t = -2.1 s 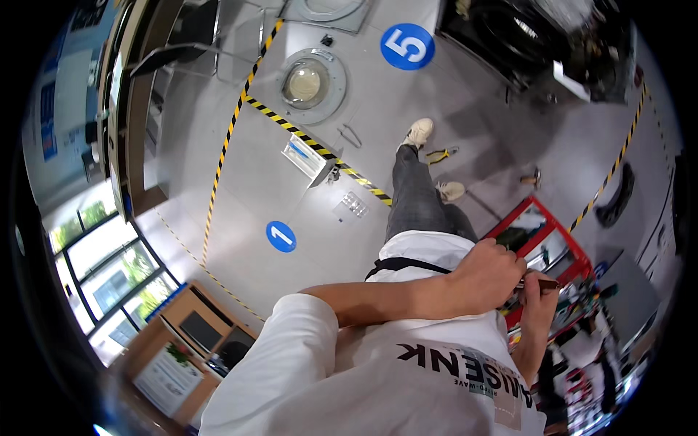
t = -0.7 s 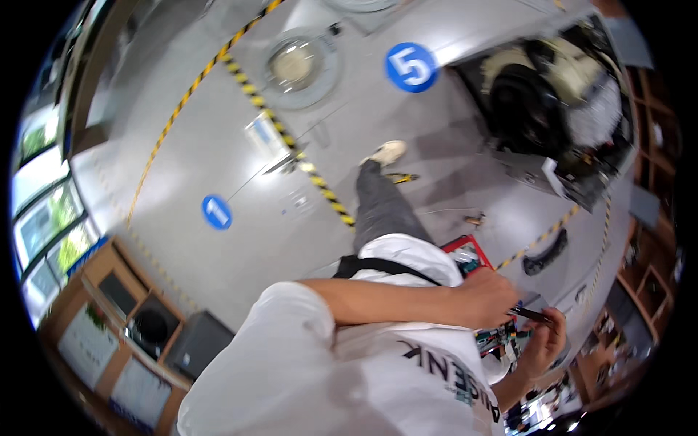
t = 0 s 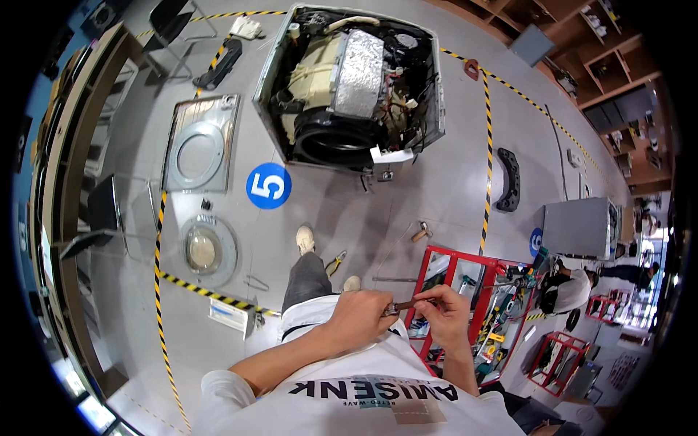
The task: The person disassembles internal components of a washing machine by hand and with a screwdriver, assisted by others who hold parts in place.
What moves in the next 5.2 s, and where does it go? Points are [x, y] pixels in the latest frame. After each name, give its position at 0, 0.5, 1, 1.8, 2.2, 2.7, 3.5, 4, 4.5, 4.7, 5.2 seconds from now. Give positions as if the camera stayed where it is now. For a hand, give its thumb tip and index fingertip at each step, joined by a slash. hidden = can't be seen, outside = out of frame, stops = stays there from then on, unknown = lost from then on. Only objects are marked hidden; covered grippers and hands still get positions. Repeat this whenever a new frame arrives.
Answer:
chrome socket with brown hex shank: [400, 306] [377, 224] [397, 132] [355, 25] [354, 26] [353, 26] [361, 25] [366, 9] [372, 0] [374, 1] [367, 9]
left hand: [394, 316]/[383, 312] [362, 236]/[351, 227] [387, 147]/[377, 140] [257, 81]/[255, 90] [259, 86]/[259, 93] [258, 85]/[257, 95] [282, 52]/[277, 52] [358, 12]/[361, 9] [358, 7]/outside [355, 9]/[363, 4] [354, 11]/[361, 8]
right hand: [415, 304]/[417, 298] [386, 228]/[393, 222] [406, 122]/[408, 126] [358, 17]/[366, 22] [357, 19]/[364, 23] [356, 20]/[360, 21] [375, 22]/[364, 19] [393, 0]/[385, 8] outside outside [385, 2]/[387, 11]

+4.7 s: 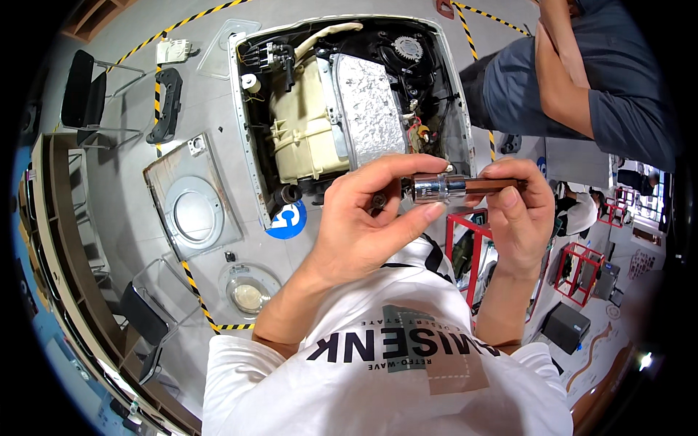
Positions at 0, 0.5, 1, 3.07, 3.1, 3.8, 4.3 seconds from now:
chrome socket with brown hex shank: [458, 187] [437, 182] [420, 190] [507, 334] [507, 336] [506, 355] [497, 337]
small chrome socket: [377, 203] [373, 204] hidden [515, 322] [515, 322] [512, 352] [512, 348]
left hand: [430, 214]/[427, 168] [423, 204]/[421, 167] [412, 202]/[412, 175] [507, 334]/[508, 329] [507, 335]/[508, 329] [506, 355]/[507, 350] [509, 347]/[506, 345]
right hand: [511, 195]/[490, 165] [476, 190]/[462, 166] [430, 206]/[430, 190] [503, 343]/[504, 340] [503, 344]/[504, 341] [502, 361]/[504, 357] [494, 341]/[493, 341]

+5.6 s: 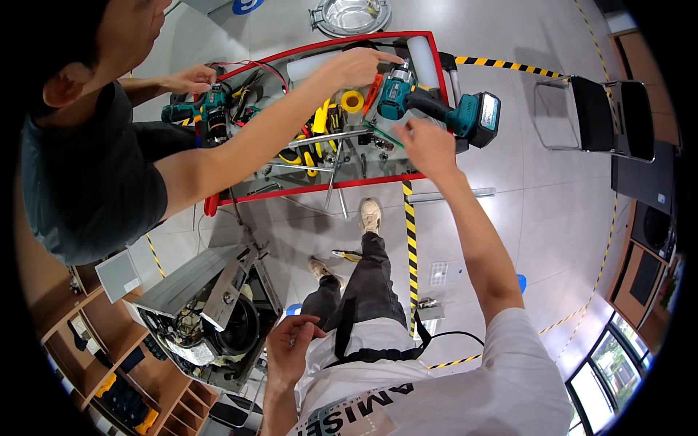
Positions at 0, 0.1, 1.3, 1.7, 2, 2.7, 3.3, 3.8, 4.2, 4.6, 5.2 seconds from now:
teal cordless impact wrench: [430, 106] [428, 105] [449, 233] [323, 391] [256, 431] [212, 412] [179, 385] [175, 386] [178, 390] stops
left hand: [311, 325]/[315, 322] [311, 325]/[315, 322] [302, 320]/[309, 302] [265, 422]/[239, 396] outside/[228, 435] [212, 428]/[207, 423] [181, 407]/[176, 401] stops
right hand: [400, 136]/[411, 130] [417, 123]/[428, 113] [444, 237]/[446, 208] [339, 402]/[313, 365] outside/[249, 414] [218, 418]/[212, 402] [186, 392]/[181, 379] [184, 395]/[176, 377] [186, 399]/[179, 383] [188, 403]/[175, 383] [192, 404]/[176, 382]

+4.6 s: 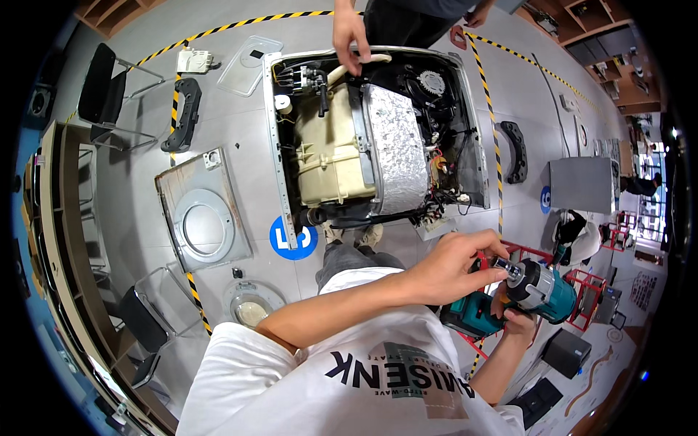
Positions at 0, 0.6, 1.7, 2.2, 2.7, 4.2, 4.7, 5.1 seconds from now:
teal cordless impact wrench: [518, 299] [519, 302] [519, 312] [520, 307] [523, 296] [528, 294] [519, 302] [484, 316]
left hand: [500, 277]/[501, 258] [502, 285]/[503, 265] [506, 295]/[507, 276] [506, 288]/[507, 268] [507, 277]/[507, 257] [506, 275]/[508, 254] [484, 261]/[485, 246] [450, 223]/[444, 226]
right hand: [505, 316]/[512, 273] [503, 323]/[514, 280] [504, 328]/[517, 284] [504, 323]/[517, 278] [505, 317]/[515, 275] [501, 314]/[516, 280] [493, 315]/[507, 289] [498, 316]/[502, 308]

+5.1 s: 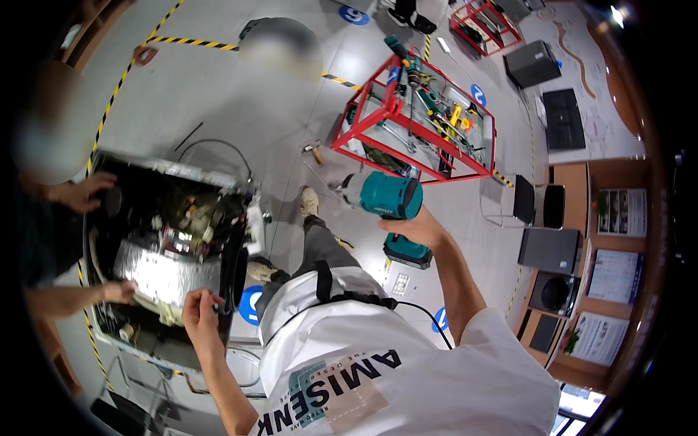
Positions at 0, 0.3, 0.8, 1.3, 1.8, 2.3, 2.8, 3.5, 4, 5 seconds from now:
teal cordless impact wrench: [393, 209] [449, 152] [449, 114] [449, 112] hidden hidden hidden [449, 115] stops
left hand: [203, 290]/[209, 291] [228, 241]/[234, 245] [284, 211]/[285, 219] [283, 175]/[285, 183] [219, 158]/[229, 163] [173, 117]/[183, 116] [171, 152]/[178, 148] [180, 225]/[187, 227] [123, 247]/[137, 254] [129, 250]/[133, 281]
right hand: [382, 225]/[382, 202] [443, 150]/[447, 145] [452, 123]/[459, 115] [449, 122]/[454, 116] [437, 46]/[443, 39] outside outside [63, 109]/[60, 116] [77, 179]/[78, 187] [105, 235]/[96, 242]

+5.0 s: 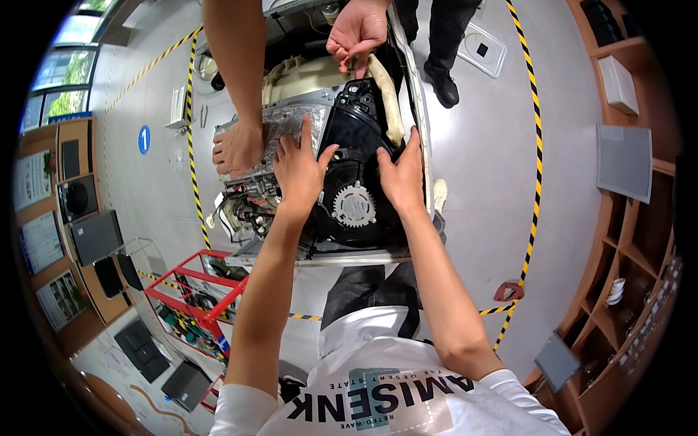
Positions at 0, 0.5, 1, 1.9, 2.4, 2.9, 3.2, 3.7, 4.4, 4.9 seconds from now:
left hand: [333, 147]/[307, 117] [320, 150]/[299, 119] [318, 150]/[297, 119] [331, 143]/[306, 115] [279, 297]/[282, 299] [362, 362]/[365, 366] [340, 359]/[345, 359] [293, 364]/[299, 359] [241, 361]/[244, 357] [204, 348]/[208, 348]
right hand: [383, 151]/[413, 128] [352, 169]/[385, 137] [361, 195]/[394, 162] [374, 208]/[410, 177] [399, 139]/[402, 155] [401, 132]/[390, 151] [413, 120]/[402, 130] [299, 155]/[306, 135] [183, 306]/[181, 300] [195, 326]/[192, 321]

